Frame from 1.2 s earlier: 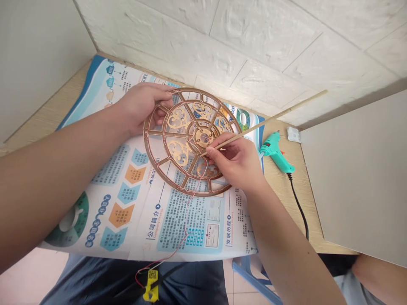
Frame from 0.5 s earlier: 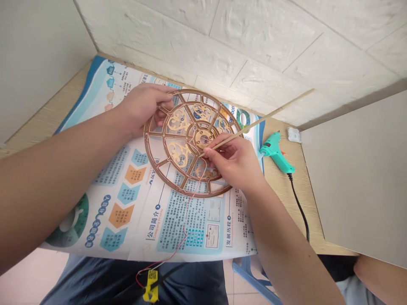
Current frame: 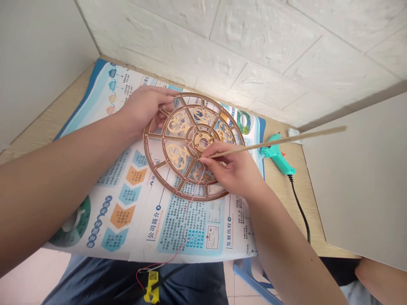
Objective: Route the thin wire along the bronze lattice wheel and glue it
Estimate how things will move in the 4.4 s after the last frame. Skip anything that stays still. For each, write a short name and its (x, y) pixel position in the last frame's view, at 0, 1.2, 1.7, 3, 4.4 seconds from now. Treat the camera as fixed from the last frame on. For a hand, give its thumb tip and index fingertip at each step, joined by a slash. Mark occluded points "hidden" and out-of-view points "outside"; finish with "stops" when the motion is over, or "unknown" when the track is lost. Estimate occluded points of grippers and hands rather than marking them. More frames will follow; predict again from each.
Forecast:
bronze lattice wheel: (198, 144) (200, 148) (202, 148) (224, 153) (222, 152)
long bamboo stick: (273, 142) (255, 111) (259, 117) (261, 124) (261, 123)
thin pink wire: (189, 203) (192, 204) (191, 213) (204, 206) (203, 209)
left hand: (172, 103)/(178, 97) (175, 105)/(181, 100) (178, 107)/(185, 103) (217, 143)/(215, 146) (202, 147)/(203, 152)
right hand: (201, 159)/(203, 164) (198, 154)/(205, 157) (222, 144)/(217, 138) (243, 127)/(236, 130) (237, 132)/(230, 133)

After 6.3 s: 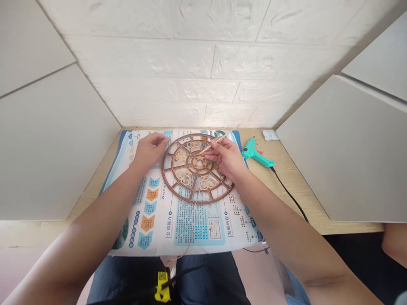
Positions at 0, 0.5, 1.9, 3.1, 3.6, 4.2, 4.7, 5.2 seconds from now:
bronze lattice wheel: (200, 165) (197, 164) (199, 165) (185, 161) (185, 162) stops
long bamboo stick: (216, 141) (216, 143) (209, 147) (221, 156) (241, 171) (294, 210) (221, 163) (217, 163)
thin pink wire: (194, 206) (193, 203) (195, 207) (172, 200) (172, 200) (172, 200) stops
left hand: (168, 140)/(168, 142) (181, 156)/(184, 155) (173, 146)/(172, 148) (160, 130)/(172, 138) (163, 135)/(172, 139) (163, 133)/(172, 137) (166, 138)/(173, 139) (167, 138)/(175, 140)
right hand: (207, 139)/(211, 143) (199, 151)/(201, 150) (202, 144)/(207, 149) (192, 162)/(194, 159) unknown

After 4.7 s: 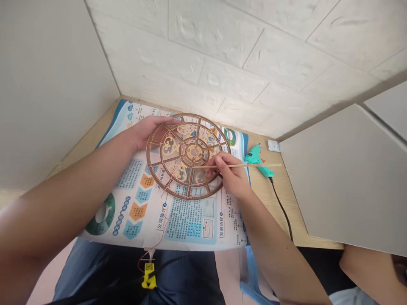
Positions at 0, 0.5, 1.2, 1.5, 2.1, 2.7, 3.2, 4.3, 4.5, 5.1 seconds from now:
long bamboo stick: (237, 165) (231, 164) (230, 166) (234, 163) (231, 165) (374, 167) (250, 155) (230, 151) (227, 151) (224, 154)
teal hot glue gun: (258, 160) (258, 160) (258, 160) (258, 160) (258, 160) (258, 160) (253, 157) (230, 172) (228, 172) (226, 173)
thin pink wire: (167, 191) (166, 194) (164, 195) (162, 195) (161, 196) stops
right hand: (213, 156)/(209, 168) (208, 159)/(206, 167) (205, 162)/(204, 169) (212, 156)/(211, 166) (207, 159)/(206, 168) (326, 136)/(303, 137) (256, 168)/(256, 165) (217, 180)/(210, 181) (215, 181)/(215, 187) (215, 181)/(220, 190)

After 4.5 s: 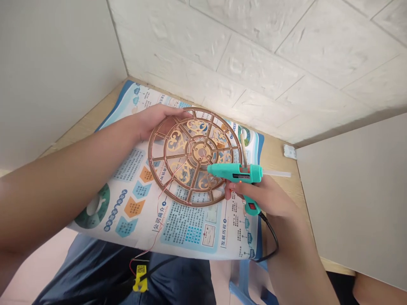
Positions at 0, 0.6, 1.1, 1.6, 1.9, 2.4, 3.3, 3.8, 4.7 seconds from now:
long bamboo stick: (244, 152) (240, 156) (239, 153) (238, 153) (237, 152) (238, 152) (238, 153) (239, 155) (228, 175)
teal hot glue gun: (242, 177) (239, 178) (240, 178) (239, 177) (239, 176) (239, 177) (240, 178) (241, 178) (254, 181)
right hand: (225, 185)/(223, 192) (225, 186)/(229, 196) (225, 185)/(212, 173) (224, 186)/(228, 195) (223, 187)/(234, 196) (226, 188)/(232, 194) (225, 189)/(237, 196) (224, 187)/(213, 174) unknown

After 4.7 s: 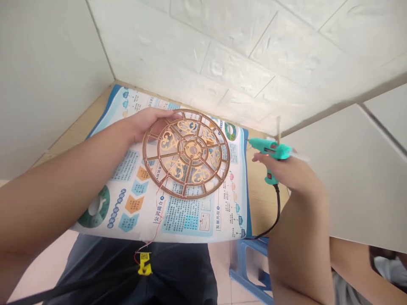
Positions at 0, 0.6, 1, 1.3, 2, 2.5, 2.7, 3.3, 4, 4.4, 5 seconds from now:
long bamboo stick: (217, 166) (210, 180) (157, 179) (202, 165) (177, 159) (187, 146) (186, 148) (195, 145) (186, 150) (192, 148) (191, 146)
thin pink wire: (158, 191) (164, 198) (153, 221) (191, 206) (193, 208) (193, 199) (191, 200) stops

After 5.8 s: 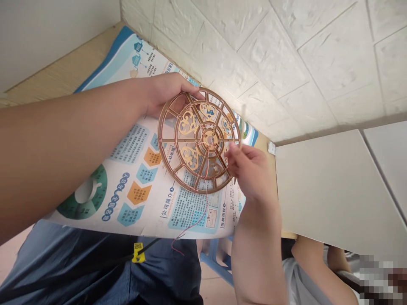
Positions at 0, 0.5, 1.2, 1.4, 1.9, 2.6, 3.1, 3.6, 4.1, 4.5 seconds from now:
long bamboo stick: (242, 134) (286, 147) (277, 156) (275, 158) (278, 148) (274, 151) (272, 152) (273, 152) (214, 139) (206, 140)
right hand: (228, 140)/(229, 158) (258, 142)/(241, 150) (238, 150)/(229, 158) (232, 153)/(227, 161) (243, 147)/(233, 154) (246, 146)/(237, 155) (245, 147)/(238, 155) (265, 142)/(250, 155) (214, 154)/(211, 154) (212, 154)/(213, 162)

